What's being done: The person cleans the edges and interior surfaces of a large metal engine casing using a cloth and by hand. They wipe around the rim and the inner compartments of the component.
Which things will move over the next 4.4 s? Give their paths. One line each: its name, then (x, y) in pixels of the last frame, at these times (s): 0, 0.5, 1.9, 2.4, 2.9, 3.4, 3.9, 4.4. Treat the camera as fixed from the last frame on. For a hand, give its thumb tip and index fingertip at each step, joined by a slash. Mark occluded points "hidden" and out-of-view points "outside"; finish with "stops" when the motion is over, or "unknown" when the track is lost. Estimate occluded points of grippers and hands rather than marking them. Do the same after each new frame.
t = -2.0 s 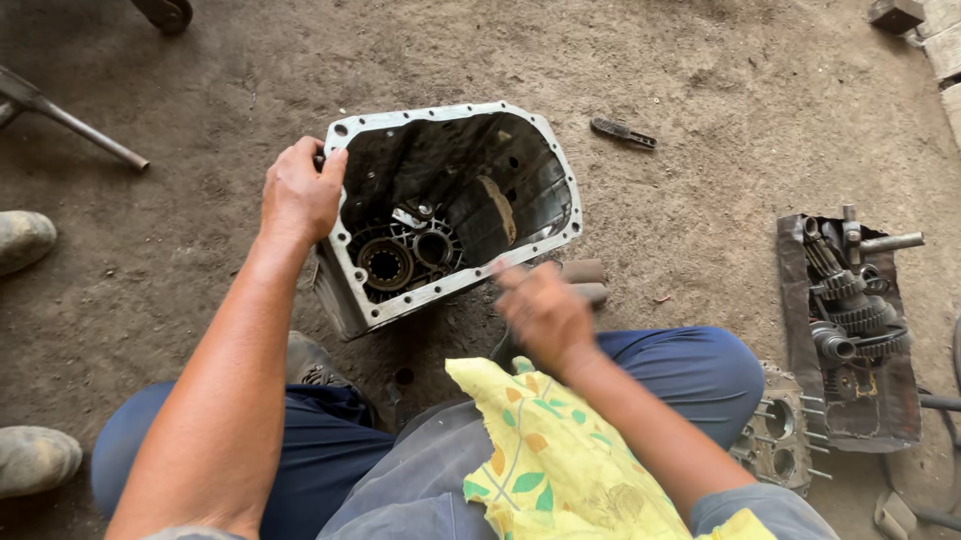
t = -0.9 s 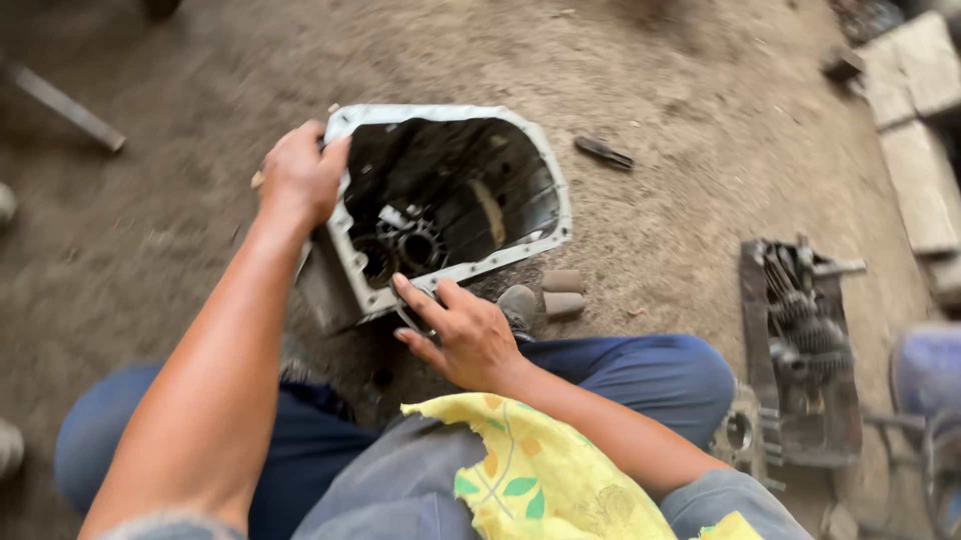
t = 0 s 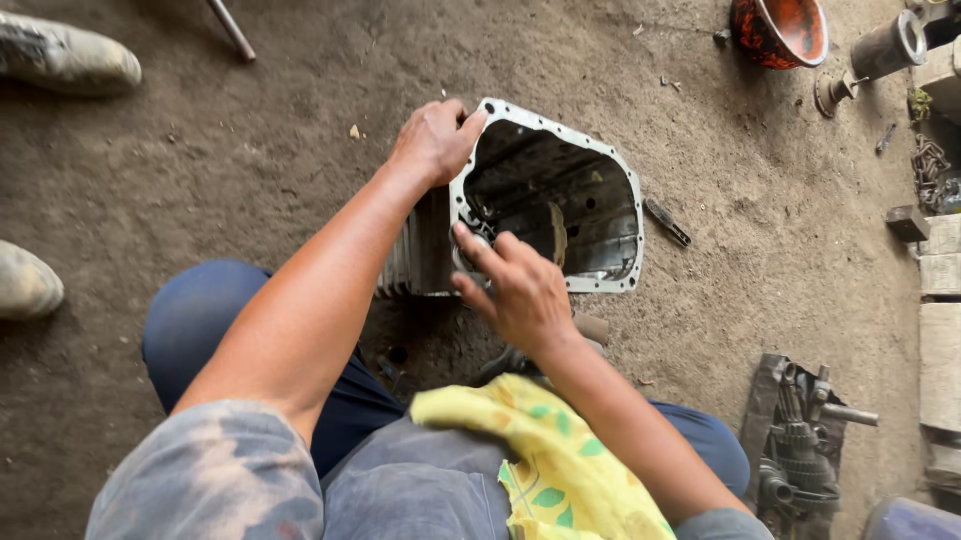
large metal engine casing: (538, 202) (549, 214) (553, 238) (553, 243) (555, 247) (538, 240) (543, 245) (545, 244)
small gray piece of sandpaper: (467, 249) (477, 219) (493, 211) (513, 147) (485, 166) (567, 157) (520, 152) (517, 156)
left hand: (483, 113)/(465, 121) (473, 116)/(468, 132) (466, 137)/(469, 148) (474, 138)/(473, 152) (470, 135)/(470, 154) (476, 133)/(466, 154) stops
right hand: (462, 281)/(462, 227) (468, 243)/(473, 189) (495, 227)/(484, 185) (509, 177)/(506, 137) (497, 181)/(500, 150) (550, 165)/(566, 141) (514, 163)/(527, 152) (523, 177)/(532, 147)

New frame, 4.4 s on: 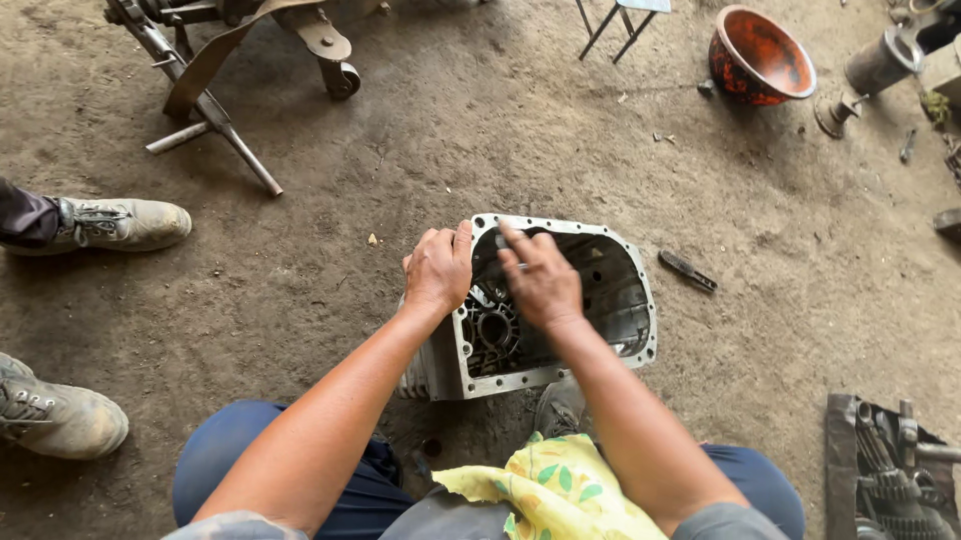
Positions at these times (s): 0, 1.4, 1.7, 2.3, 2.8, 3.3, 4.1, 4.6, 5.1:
small gray piece of sandpaper: (503, 240) (603, 239) (577, 237) hidden hidden (537, 231) (605, 244) (562, 238) (515, 239)
right hand: (511, 256)/(515, 230) (584, 242)/(596, 227) (567, 247)/(574, 231) (554, 240)/(559, 240) (534, 233)/(543, 233) (533, 242)/(541, 225) (598, 237)/(617, 228) (555, 249)/(569, 229) (523, 248)/(532, 223)

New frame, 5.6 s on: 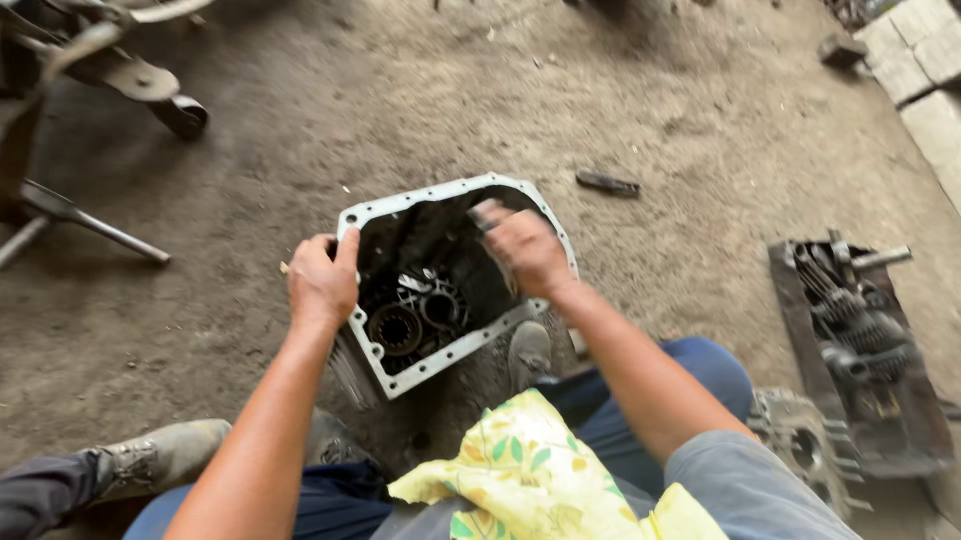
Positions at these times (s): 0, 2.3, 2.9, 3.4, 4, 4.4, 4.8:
large metal engine casing: (447, 282) (412, 246) (409, 249) stops
small gray piece of sandpaper: (482, 218) (532, 310) (507, 340) (513, 340) (503, 352) (538, 321) (535, 320)
left hand: (354, 227)/(341, 243) (363, 201)/(348, 187) (411, 230)/(391, 243) (411, 232)/(391, 245) stops
right hand: (503, 226)/(498, 222) (528, 332)/(528, 298) (518, 356)/(514, 321) (505, 358)/(509, 320) (507, 369)/(510, 331) (527, 348)/(530, 313) (533, 334)/(534, 301)

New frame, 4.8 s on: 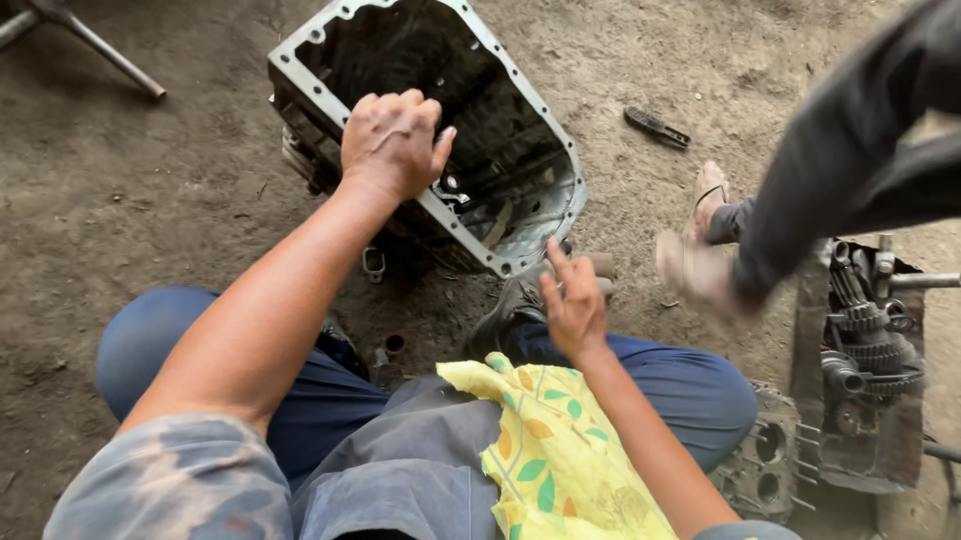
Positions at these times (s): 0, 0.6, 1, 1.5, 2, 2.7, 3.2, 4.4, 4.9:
small gray piece of sandpaper: (553, 256) (555, 255) (550, 257) (561, 249) (572, 222) (554, 271) (567, 245) (573, 225) (568, 238)
left hand: (448, 126)/(420, 130) (446, 132)/(419, 132) (446, 137)/(417, 138) (440, 149)/(414, 150) (436, 149)/(411, 154) (438, 146)/(412, 151) (445, 151)/(417, 155) stops
right hand: (546, 271)/(556, 236) (543, 274)/(554, 239) (551, 270)/(558, 237) (562, 265)/(563, 231) (564, 245)/(568, 213) (557, 279)/(559, 243) (564, 253)/(575, 224) (565, 238)/(582, 217) (563, 242)/(577, 219)

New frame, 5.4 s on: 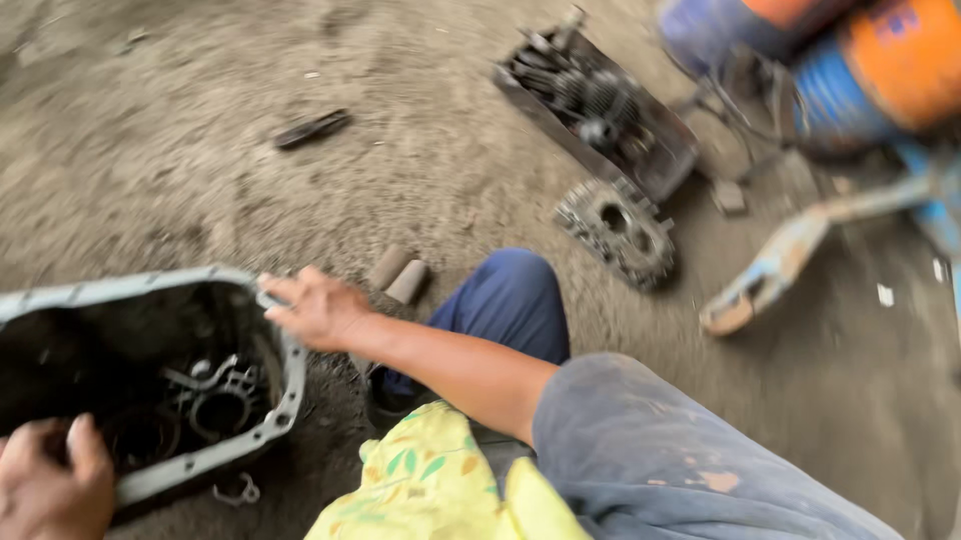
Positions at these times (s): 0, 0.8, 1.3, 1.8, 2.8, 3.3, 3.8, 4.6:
large metal engine casing: (143, 382) (50, 490) (43, 489) (58, 496) (100, 493) (99, 490) (65, 500) (127, 469)
small gray piece of sandpaper: (270, 295) (305, 378) (313, 418) (304, 477) (317, 404) (327, 365) (310, 293) (290, 462)
left hand: (83, 440)/(66, 450) (75, 480)/(48, 512) (74, 474)/(52, 506) (85, 478)/(55, 509) (94, 485)/(70, 512) (92, 481)/(70, 508) (84, 480)/(60, 509) outside
right hand: (275, 318)/(268, 283) (314, 399)/(282, 372) (329, 434)/(292, 413) (330, 487)/(276, 474) (342, 428)/(302, 404) (336, 387)/(304, 359) (309, 306)/(300, 285) (321, 477)/(267, 463)

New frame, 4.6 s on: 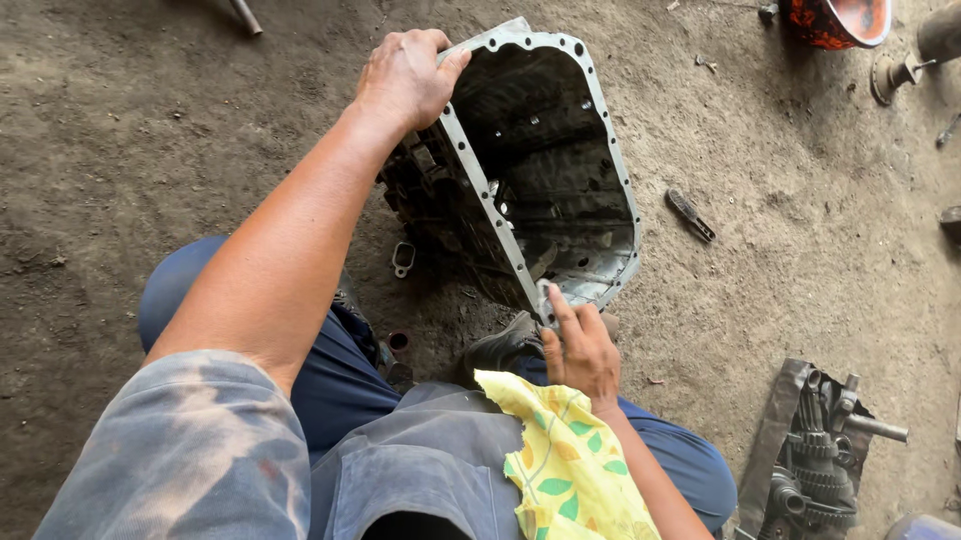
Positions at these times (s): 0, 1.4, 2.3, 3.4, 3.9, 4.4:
large metal engine casing: (518, 180) (525, 166) (530, 179) (531, 159) (534, 155) (526, 163)
small gray piece of sandpaper: (548, 303) (500, 242) (574, 316) (607, 295) (585, 309) (619, 279)
left hand: (461, 54)/(444, 57) (464, 47)/(450, 43) (469, 46)/(455, 37) (465, 44)/(455, 34) (464, 40)/(454, 28) (458, 45)/(450, 36)
right hand: (537, 331)/(547, 285) (493, 273)/(510, 230) (569, 331)/(584, 296) (592, 317)/(601, 287) (587, 323)/(602, 292) (610, 292)/(629, 267)

